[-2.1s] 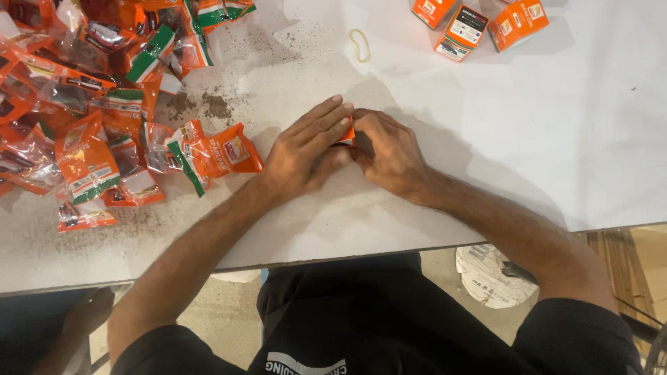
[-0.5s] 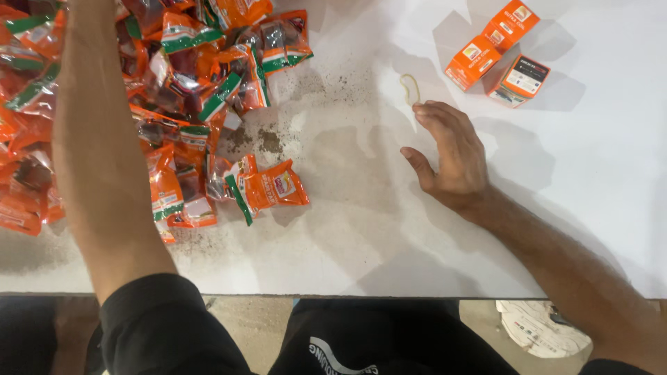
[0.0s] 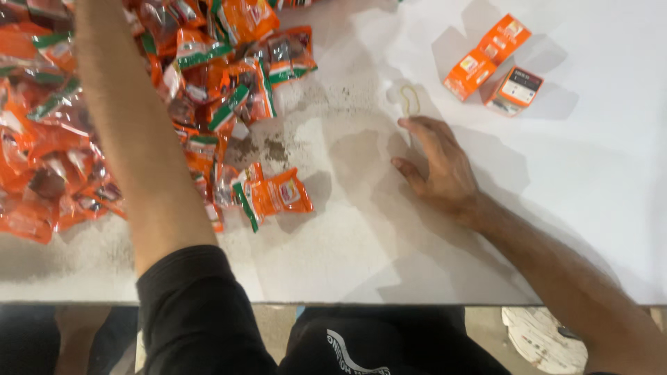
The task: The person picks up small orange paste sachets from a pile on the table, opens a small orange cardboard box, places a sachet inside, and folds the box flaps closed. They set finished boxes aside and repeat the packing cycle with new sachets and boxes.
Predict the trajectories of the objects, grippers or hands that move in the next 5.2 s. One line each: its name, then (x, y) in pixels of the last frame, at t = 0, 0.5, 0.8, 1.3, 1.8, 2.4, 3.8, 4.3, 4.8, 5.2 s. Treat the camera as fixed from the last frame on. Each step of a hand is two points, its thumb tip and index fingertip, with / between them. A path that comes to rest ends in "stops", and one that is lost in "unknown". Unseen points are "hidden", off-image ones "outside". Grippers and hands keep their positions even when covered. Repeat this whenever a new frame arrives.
small orange cardboard box: hidden hidden (408, 167) (404, 181) (408, 182) (377, 182) (387, 176) hidden hidden hidden
orange and green sachet: (273, 195) (273, 195) (273, 195) (386, 219) (397, 188) (378, 189) hidden hidden hidden hidden
orange and green sachet: (286, 55) (286, 55) (286, 55) (286, 55) (286, 55) (286, 55) (286, 55) (286, 55) (312, 71) (375, 153)
right hand: (396, 162)/(405, 122) (378, 194)/(401, 130) (388, 199)/(404, 154) (397, 200)/(402, 168) (389, 197)/(401, 170) (383, 209)/(381, 181) (390, 188)/(404, 158) (417, 150)/(461, 93) (397, 176)/(407, 134) (392, 186)/(407, 157)

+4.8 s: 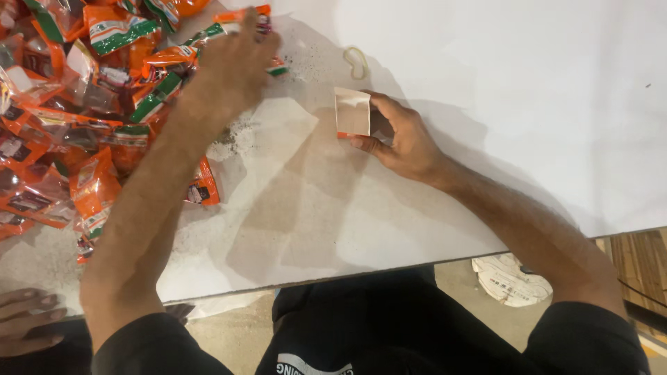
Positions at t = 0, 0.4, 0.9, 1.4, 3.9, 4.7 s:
small orange cardboard box: (354, 115) (355, 126) (355, 119) (346, 129) hidden hidden
orange and green sachet: (248, 37) (321, 119) (351, 127) (345, 127) hidden hidden
orange and green sachet: hidden (223, 66) (223, 66) (223, 66) hidden (289, 87)
left hand: (243, 68)/(259, 37) (305, 139)/(311, 120) (354, 151)/(345, 120) (342, 131)/(324, 90) unknown
right hand: (351, 143)/(358, 97) (348, 154)/(360, 122) (344, 152)/(349, 111) (350, 156)/(351, 107) (348, 112)/(393, 49) (351, 153)/(363, 105)

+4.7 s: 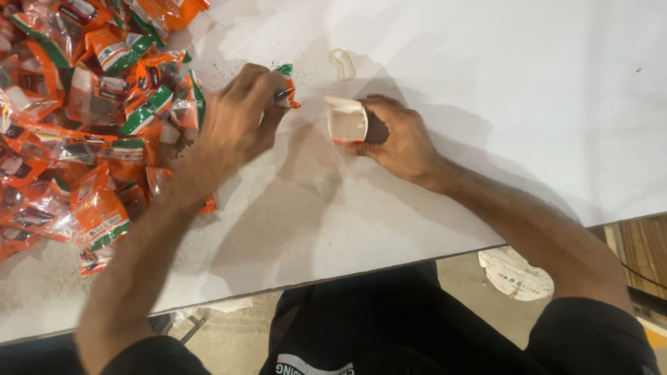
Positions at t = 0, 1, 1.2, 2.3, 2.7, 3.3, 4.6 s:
small orange cardboard box: (348, 122) (342, 119) (340, 121) (353, 130) outside outside hidden
orange and green sachet: (279, 89) (344, 123) (342, 129) hidden hidden hidden hidden
left hand: (276, 108)/(275, 93) (333, 117)/(332, 117) (333, 120)/(338, 117) (349, 155)/(341, 142) unknown
right hand: (347, 152)/(355, 103) (343, 152)/(357, 97) (346, 153)/(343, 116) (350, 147)/(366, 120) (351, 107)/(372, 53) (353, 108)/(375, 37) (346, 152)/(341, 113)

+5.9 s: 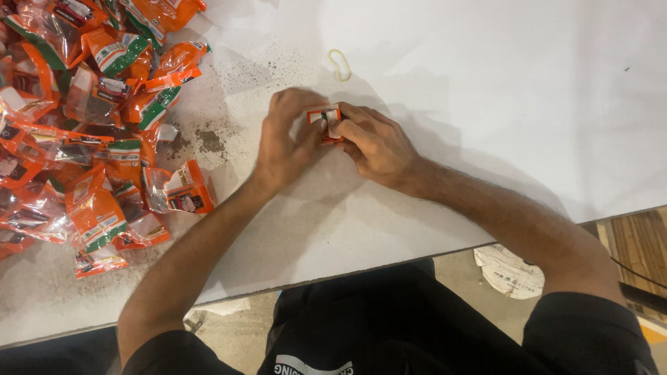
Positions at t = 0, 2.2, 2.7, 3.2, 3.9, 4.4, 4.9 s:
small orange cardboard box: hidden (199, 14) (327, 150) (327, 141) (320, 139) (317, 135) (320, 140)
orange and green sachet: (178, 190) (178, 190) (179, 183) (318, 172) (322, 143) (312, 139) hidden
left hand: (324, 126)/(322, 105) (206, 38)/outside (178, 199)/(192, 158) (317, 190)/(305, 185) (322, 139)/(318, 130) (314, 147)/(315, 134) (323, 139)/(318, 117)
right hand: (339, 147)/(337, 132) (335, 127)/(330, 80) (315, 187)/(324, 130) (328, 165)/(321, 132) (324, 166)/(322, 127) (331, 165)/(321, 130) (330, 161)/(333, 145)

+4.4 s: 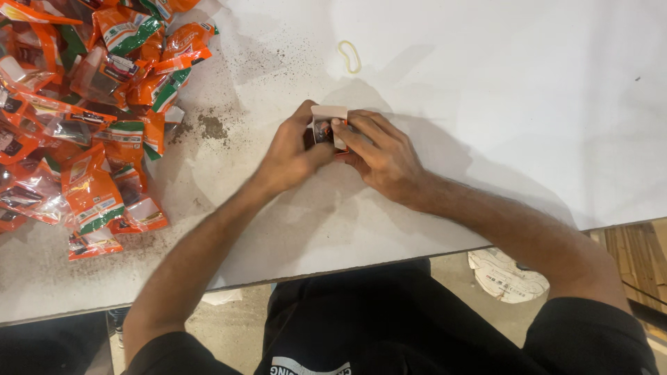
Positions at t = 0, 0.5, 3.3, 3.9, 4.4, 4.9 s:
small orange cardboard box: hidden hidden hidden hidden (348, 17) (330, 132)
orange and green sachet: (190, 42) (190, 42) (190, 42) (190, 42) (190, 42) (231, 56)
left hand: (326, 141)/(327, 127) (336, 134)/(332, 110) unknown
right hand: (341, 161)/(335, 124) (341, 156)/(345, 140) (387, 99)/(388, 60) (370, 95)/(371, 54) (356, 121)/(377, 51) (334, 156)/(335, 108)

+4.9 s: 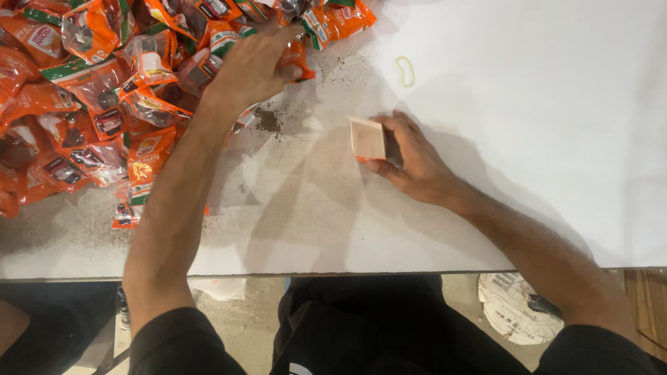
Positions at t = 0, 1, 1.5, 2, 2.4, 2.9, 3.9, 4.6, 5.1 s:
small orange cardboard box: (370, 141) (373, 142) (367, 135) (370, 140) (368, 143) (369, 145) (377, 151) (387, 123) hidden
orange and green sachet: (293, 59) (374, 148) (371, 147) (368, 140) (367, 142) hidden hidden hidden hidden
left hand: (300, 72)/(298, 17) (371, 151)/(365, 138) (361, 127)/(356, 127) (372, 161)/(366, 127) (369, 143)/(364, 131) (359, 135)/(366, 134) (364, 174)/(362, 152) (354, 162)/(369, 133) (392, 61)/(404, 42)
right hand: (370, 164)/(378, 119) (369, 168)/(378, 128) (372, 168)/(380, 127) (374, 165)/(386, 124) (372, 168)/(389, 132) (372, 165)/(374, 143) (371, 167)/(384, 136) (386, 140)/(405, 99) (420, 101)/(432, 63)

